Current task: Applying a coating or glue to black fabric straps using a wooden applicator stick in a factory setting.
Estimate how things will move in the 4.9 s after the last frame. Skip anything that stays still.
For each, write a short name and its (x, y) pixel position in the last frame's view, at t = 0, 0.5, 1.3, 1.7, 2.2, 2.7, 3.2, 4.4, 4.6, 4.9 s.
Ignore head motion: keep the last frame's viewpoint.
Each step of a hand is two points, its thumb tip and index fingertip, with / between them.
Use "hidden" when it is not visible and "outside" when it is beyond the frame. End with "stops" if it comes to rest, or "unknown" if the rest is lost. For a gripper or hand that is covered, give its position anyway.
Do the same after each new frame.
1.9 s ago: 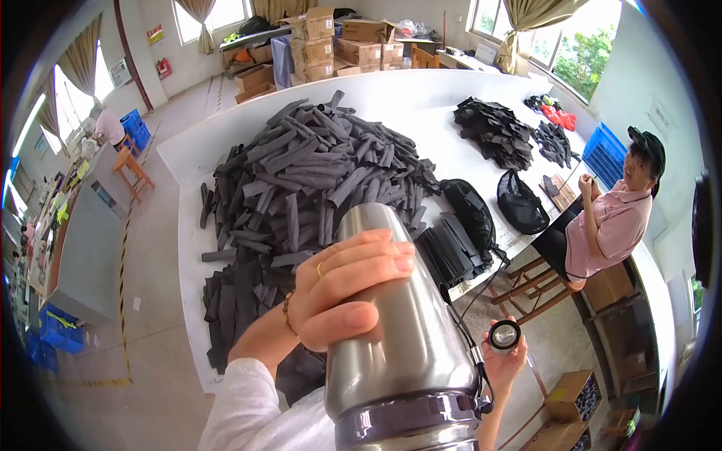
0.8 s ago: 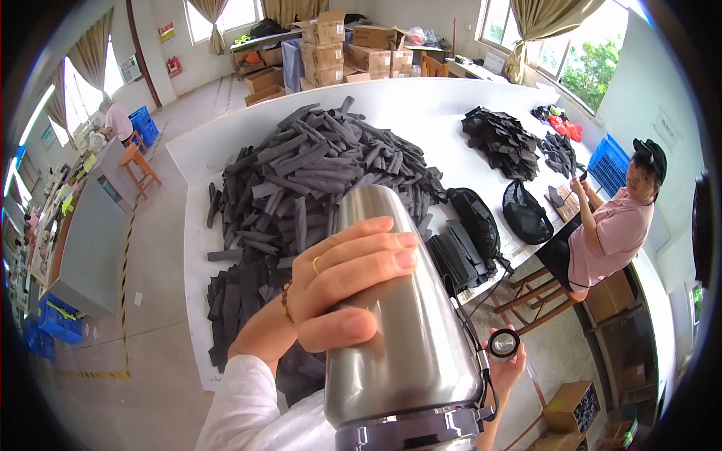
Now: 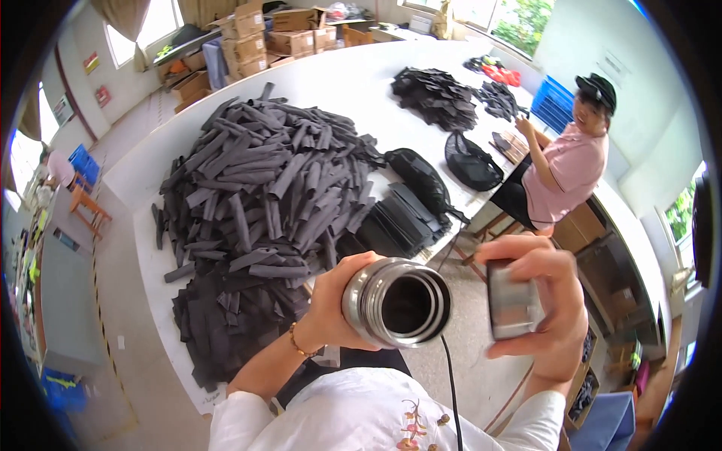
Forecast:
stainless steel thermos bottle: (386, 300) (392, 310) (389, 302) (388, 298) (421, 286) (521, 268) (476, 314) hidden hidden hidden
steel thermos lid: (513, 299) (425, 313) (415, 296) (414, 286) (446, 251) (555, 261) (483, 313) hidden hidden hidden
left hand: (392, 341)/(375, 256) (409, 342)/(401, 275) (404, 332)/(389, 267) (404, 330)/(387, 266) (433, 303)/(408, 244) (510, 303)/(517, 237) (380, 244)/(371, 210) (248, 386)/(241, 385) (264, 385)/(261, 388) (278, 369)/(272, 363)
right hand: (485, 345)/(509, 264) (431, 341)/(402, 306) (407, 337)/(405, 269) (406, 318)/(424, 267) (436, 265)/(467, 257) (532, 283)/(552, 237) (474, 322)/(488, 301) (351, 329)/(346, 325) (365, 331)/(360, 328) (384, 324)/(380, 323)

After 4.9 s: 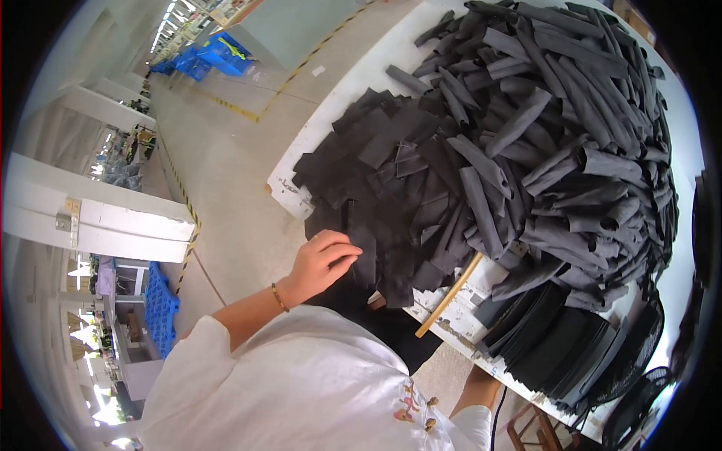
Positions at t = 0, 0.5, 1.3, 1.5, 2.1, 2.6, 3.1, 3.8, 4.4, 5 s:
wooden stick with hooked tip: (449, 294) (449, 294) (444, 323) (422, 309) (411, 305) (410, 301) (393, 222) (415, 305) (566, 329) (619, 208)
black fabric strap: hidden hidden (367, 211) (376, 215) (378, 223) (384, 228) (399, 217) (400, 220) (461, 292) hidden
left hand: (352, 255)/(356, 248) (370, 272)/(374, 271) (366, 194)/(371, 188) (372, 200)/(378, 193) (378, 214)/(383, 211) (384, 224)/(391, 219) (395, 231)/(422, 234) (403, 135)/(421, 146) (435, 305)/(420, 322) (395, 252)/(397, 249)
right hand: (460, 333)/(461, 328) (415, 368)/(416, 366) (430, 369)/(446, 360) (411, 365)/(432, 351) (421, 360)/(435, 344) (424, 356)/(437, 340) (394, 288)/(408, 272) (404, 344)/(414, 351) (497, 298)/(488, 314) (585, 247)/(576, 245)

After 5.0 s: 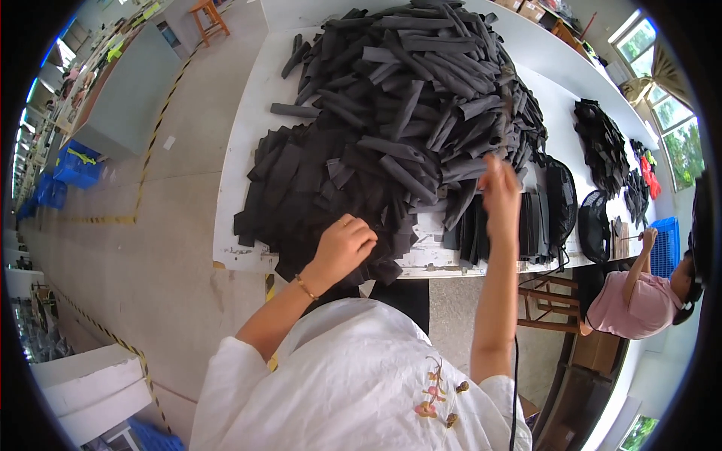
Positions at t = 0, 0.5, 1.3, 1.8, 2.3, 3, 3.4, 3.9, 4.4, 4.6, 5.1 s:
wooden stick with hooked tip: (503, 130) (442, 243) (395, 250) (399, 244) (375, 214) (444, 231) (464, 197) (449, 219) (438, 237) (428, 259) (435, 259)
black fabric strap: hidden (374, 201) (340, 181) (365, 189) (373, 215) (396, 239) (434, 234) hidden hidden hidden hidden
black fabric strap: hidden hidden hidden hidden hidden hidden hidden (389, 270) (373, 227) (374, 219) (377, 221)
left hand: (370, 242)/(372, 238) (372, 188)/(362, 190) (340, 195)/(327, 179) (378, 208)/(359, 191) (380, 206)/(393, 210) (364, 172)/(379, 179) (428, 257)/(424, 269) (385, 253)/(385, 257) (377, 223)/(377, 219) (378, 220)/(377, 214) (376, 222)/(372, 216)
right hand: (492, 161)/(484, 164) (454, 280)/(452, 277) (424, 293)/(425, 281) (416, 278)/(418, 262) (391, 269)/(394, 258) (410, 266)/(418, 262) (448, 228)/(449, 232) (539, 136)/(532, 138) (452, 274)/(455, 266) (463, 290)/(464, 280) (474, 290)/(475, 281)

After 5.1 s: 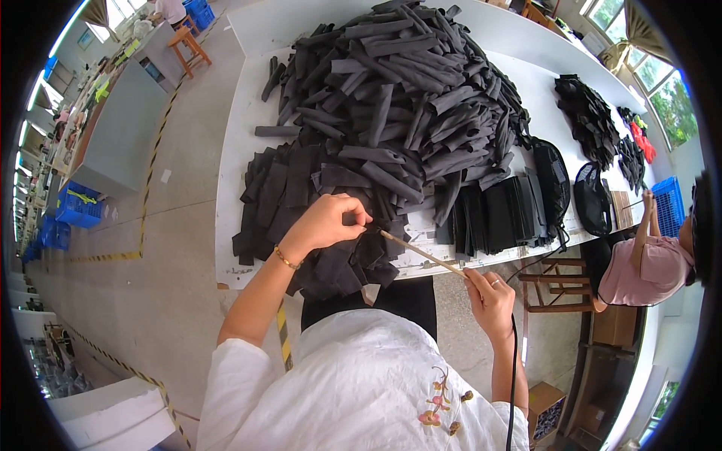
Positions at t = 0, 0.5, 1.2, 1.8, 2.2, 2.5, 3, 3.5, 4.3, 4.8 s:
wooden stick with hooked tip: (426, 256) (422, 255) (418, 255) (408, 260) (353, 231) (364, 260) (439, 241) (499, 170) (467, 178) (466, 155)
black fabric strap: (363, 227) (360, 229) (359, 229) (372, 249) (349, 234) (334, 219) (385, 244) (430, 228) (403, 229) (418, 222)
left hand: (362, 227)/(358, 222) (358, 230)/(358, 225) (356, 225)/(362, 220) (379, 247)/(382, 242) (359, 231)/(370, 228) (330, 195)/(342, 197) (345, 189)/(360, 191) (419, 261)/(416, 280) (395, 203)/(401, 206) (417, 249)/(410, 246)
right hand: (471, 281)/(470, 272) (464, 281)/(464, 272) (464, 284)/(464, 275) (435, 281)/(432, 268) (377, 272)/(377, 263) (386, 297)/(384, 295) (398, 257)/(402, 256) (448, 203)/(445, 206) (417, 223)/(415, 228) (436, 200)/(434, 212)

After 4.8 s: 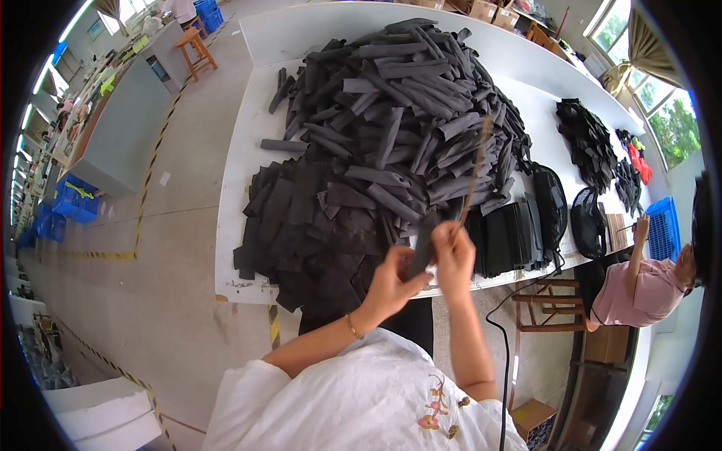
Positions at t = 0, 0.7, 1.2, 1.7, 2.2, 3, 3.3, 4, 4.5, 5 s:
wooden stick with hooked tip: (473, 183) (425, 217) (378, 290) (382, 296) (375, 308) (343, 281) (353, 299) (430, 256) (513, 229) (453, 225)
black fabric strap: hidden hidden hidden (334, 300) (318, 301) (339, 291) (334, 286) (367, 290) (418, 288) (383, 293)
left hand: (420, 271)/(412, 268) (367, 438)/(394, 435) (326, 321)/(325, 319) (327, 302)/(332, 298) (312, 291)/(314, 288) (341, 294)/(346, 274) (326, 264)/(339, 261) (322, 243)/(336, 240) (404, 326)/(399, 341) (363, 256)/(372, 261)
right hand: (442, 225)/(438, 236) (421, 262)/(415, 264) (388, 324)/(385, 322) (391, 330)/(389, 327) (412, 333)/(409, 326) (371, 314)/(364, 303) (369, 326)/(369, 321) (382, 293)/(385, 290) (455, 248)/(450, 253) (408, 274)/(405, 275)

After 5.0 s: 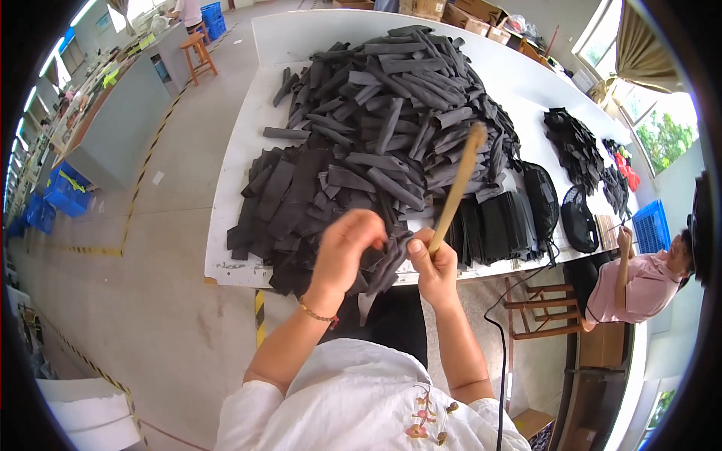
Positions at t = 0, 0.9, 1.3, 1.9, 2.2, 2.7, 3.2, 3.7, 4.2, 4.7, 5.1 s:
wooden stick with hooked tip: (456, 193) (481, 194) (474, 210) (451, 217) (435, 218) (534, 108) (424, 238) (407, 256) (407, 257) (399, 260) (398, 258)
black fabric strap: (388, 262) (398, 258) (410, 265) (414, 257) (406, 263) (484, 108) hidden hidden hidden hidden hidden
black fabric strap: hidden hidden hidden hidden hidden (387, 285) (355, 248) (343, 230) (345, 237) (344, 240) (343, 244)
left hand: (370, 218)/(378, 226) (396, 262)/(391, 254) (416, 251)/(414, 245) (412, 232)/(418, 243) (406, 227)/(414, 243) (389, 272)/(391, 267) (365, 232)/(363, 230) (334, 222)/(335, 222) (342, 232)/(344, 229) (339, 238)/(339, 234) (338, 240)/(342, 237)
right hand: (413, 242)/(409, 247) (442, 238)/(433, 243) (425, 253)/(426, 255) (422, 258)/(421, 261) (416, 262)/(416, 265) (509, 128)/(504, 138) (447, 272)/(447, 264) (446, 283)/(445, 273) stops

